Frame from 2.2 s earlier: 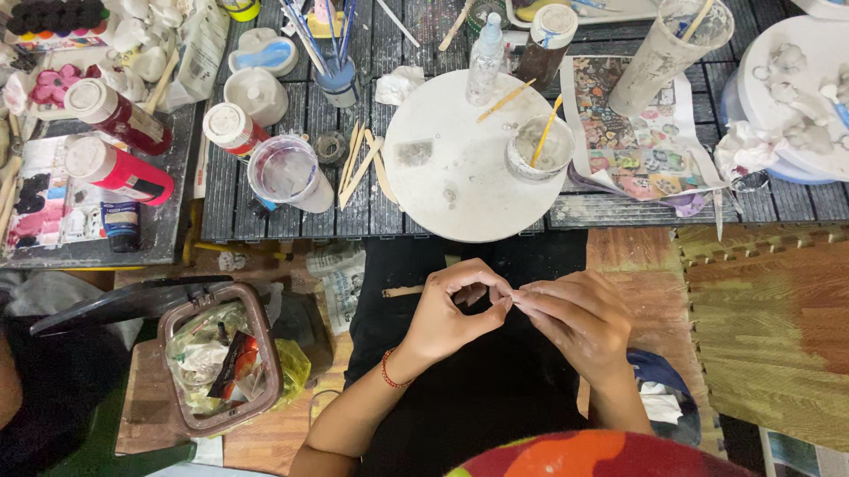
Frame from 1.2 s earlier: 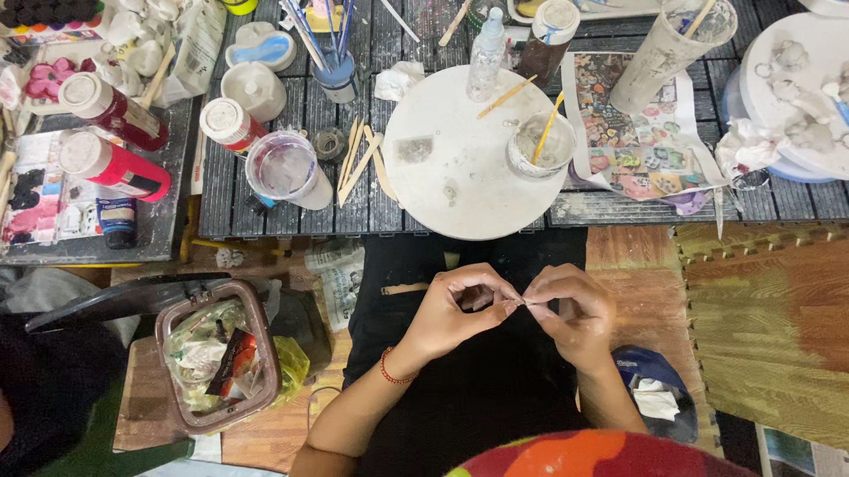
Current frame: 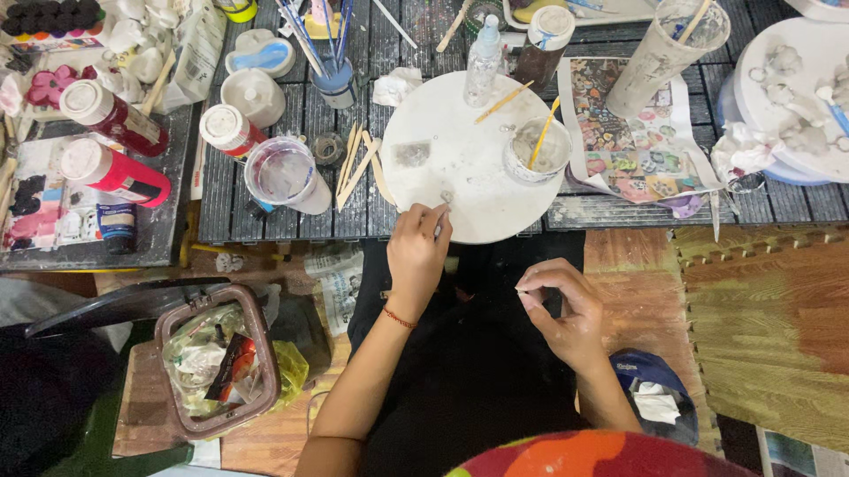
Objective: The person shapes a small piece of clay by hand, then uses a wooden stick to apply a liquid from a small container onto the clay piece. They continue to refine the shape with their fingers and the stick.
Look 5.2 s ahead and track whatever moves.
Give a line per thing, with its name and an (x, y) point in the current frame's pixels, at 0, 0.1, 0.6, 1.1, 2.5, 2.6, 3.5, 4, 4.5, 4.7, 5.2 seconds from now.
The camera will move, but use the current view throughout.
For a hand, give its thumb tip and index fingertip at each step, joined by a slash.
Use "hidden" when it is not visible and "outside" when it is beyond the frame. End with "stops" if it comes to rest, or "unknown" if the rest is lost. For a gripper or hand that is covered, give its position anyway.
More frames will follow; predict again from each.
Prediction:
tiny grey clay piece: (519, 291) (517, 291) (521, 290) (543, 285) (513, 304) (513, 305) (512, 322) (512, 328) (511, 328) (514, 320) (515, 304)
left hand: (447, 215)/(444, 207) (449, 216)/(446, 207) (476, 216)/(474, 213) (475, 201)/(479, 194) (507, 309)/(512, 302) (507, 309)/(510, 302) (508, 323)/(514, 321) (507, 332)/(515, 323) (507, 328)/(515, 314) (498, 308)/(505, 292) (448, 207)/(445, 191)
right hand: (522, 292)/(525, 285) (519, 294)/(524, 286) (525, 295)/(533, 286) (542, 290)/(553, 281) (517, 311)/(526, 299) (515, 314)/(525, 303) (513, 330)/(529, 320) (515, 339)/(526, 325) (513, 336)/(520, 325) (513, 331)/(527, 319) (512, 310)/(528, 299)

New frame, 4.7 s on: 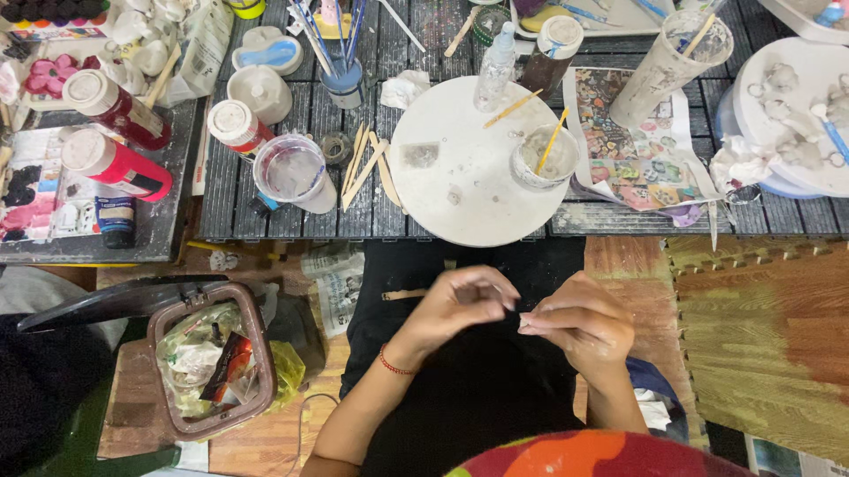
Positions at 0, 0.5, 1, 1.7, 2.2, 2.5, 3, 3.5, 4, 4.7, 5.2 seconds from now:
small grey clay lump: (454, 196) (455, 199) (503, 278) (512, 288) (518, 294) (520, 301) (518, 304) (517, 307) (513, 309) (447, 233) (458, 223)
tiny grey clay piece: (521, 322) (523, 306) (518, 288) (518, 290) (523, 294) (527, 300) (526, 303) (526, 306) (526, 308) (478, 221) (479, 218)
left hand: (505, 310)/(511, 294) (455, 210)/(452, 194) (502, 290)/(505, 270) (507, 300)/(513, 282) (509, 307)/(516, 280) (511, 315)/(520, 288) (509, 317)/(517, 292) (512, 320)/(516, 300) (508, 322)/(513, 300) (450, 239)/(447, 224) (460, 235)/(456, 216)
right hand: (520, 332)/(535, 321) (518, 312)/(536, 301) (521, 293)/(531, 282) (519, 300)/(529, 290) (525, 301)/(534, 292) (527, 304)/(536, 294) (524, 309)/(535, 299) (522, 313)/(537, 304) (529, 313)/(542, 305) (481, 225)/(485, 217) (560, 171)/(573, 157)

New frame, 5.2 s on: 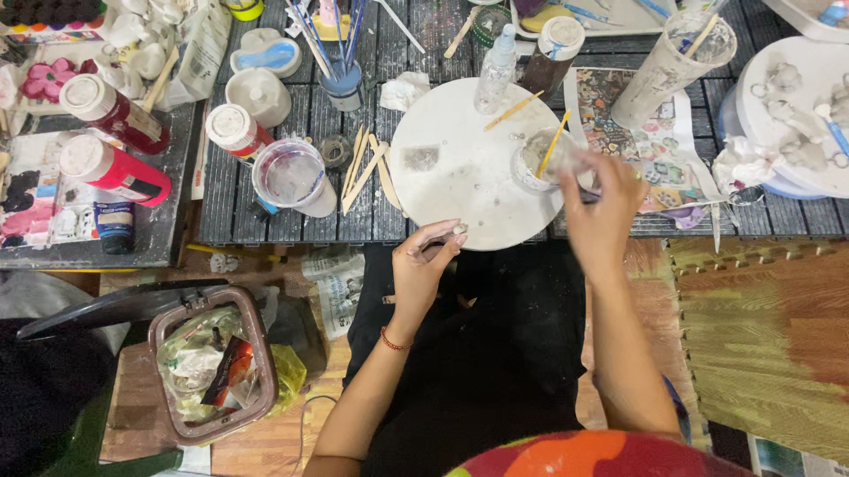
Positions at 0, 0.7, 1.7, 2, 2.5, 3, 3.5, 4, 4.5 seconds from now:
small grey clay lump: (459, 229) (493, 256) (495, 300) stops
yellow sculpting stick: (553, 144) (590, 162) (602, 308) (581, 334) (567, 337) (561, 339) (555, 342) (563, 349) (561, 353)
left hand: (461, 240)/(457, 221) (490, 267)/(494, 247) (493, 311)/(492, 291) (497, 311)/(497, 294) (495, 311)/(493, 295) (494, 312)/(493, 296) (494, 306)/(491, 288) (496, 308)/(492, 295) (495, 308)/(491, 295)
right hand: (563, 176)/(575, 161) (621, 154)/(613, 164) (575, 306)/(580, 301) (552, 326)/(556, 316) (536, 322)/(532, 316) (530, 323)/(527, 317) (524, 321)/(527, 313) (537, 325)/(543, 325) (532, 331)/(531, 331)

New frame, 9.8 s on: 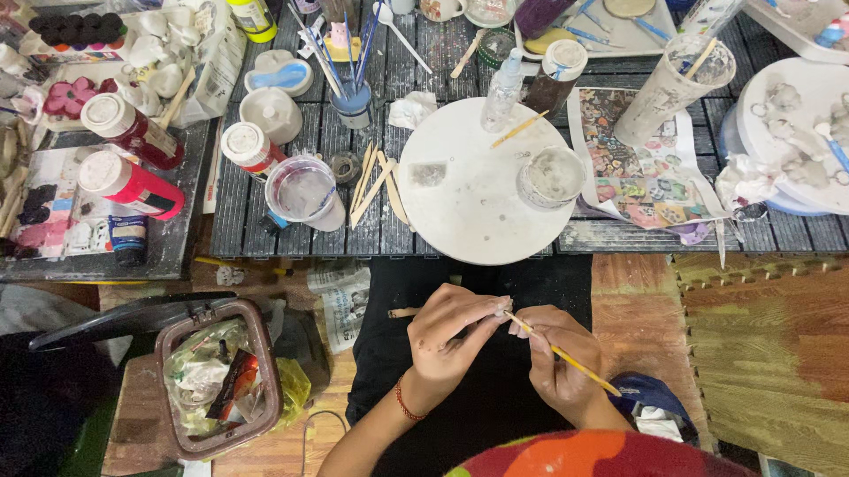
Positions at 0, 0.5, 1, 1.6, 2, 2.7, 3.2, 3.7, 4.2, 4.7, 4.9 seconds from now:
small grey clay lump: (503, 309) (486, 289) (456, 262) (469, 291) (478, 310) (484, 319) (488, 321) (490, 320) (492, 317) stops
tiny grey clay piece: (484, 237) (484, 237) (484, 237) (475, 260) (492, 319) (491, 321) hidden hidden hidden hidden hidden
yellow sculpting stick: (562, 354) (583, 299) (510, 219) stops
left hand: (502, 316)/(500, 302) (488, 300)/(485, 282) (458, 274)/(456, 250) (470, 299)/(463, 282) (476, 317)/(469, 308) (483, 326)/(477, 315) (487, 330)/(480, 319) (488, 329)/(483, 317) (489, 328)/(482, 313) (491, 324)/(484, 308) (490, 322)/(486, 305)
right hand: (532, 330)/(528, 342) (562, 284)/(566, 282) (511, 227)/(521, 219) (484, 265)/(487, 253) (495, 324)/(506, 309) (497, 329)/(502, 314) (501, 327)/(507, 312) (504, 326)/(508, 311) (510, 321)/(513, 312) (508, 316)/(509, 308) (506, 317)/(509, 306)

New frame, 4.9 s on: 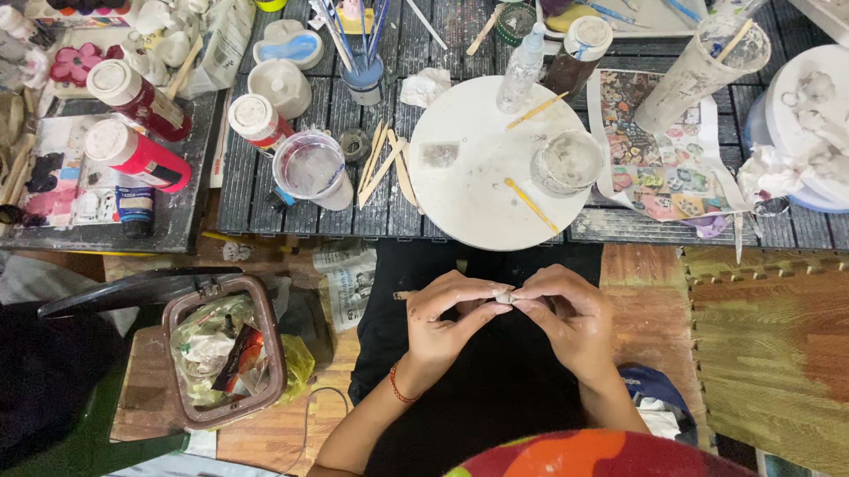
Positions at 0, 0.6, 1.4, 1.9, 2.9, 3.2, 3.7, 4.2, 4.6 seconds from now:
left hand: (501, 308)/(498, 292) (504, 304)/(500, 288) (507, 309)/(501, 293) (507, 306)/(500, 292) (513, 305)/(505, 303) (512, 314)/(501, 300) (506, 312)/(504, 295) (492, 296)/(508, 280) (503, 301)/(514, 284)

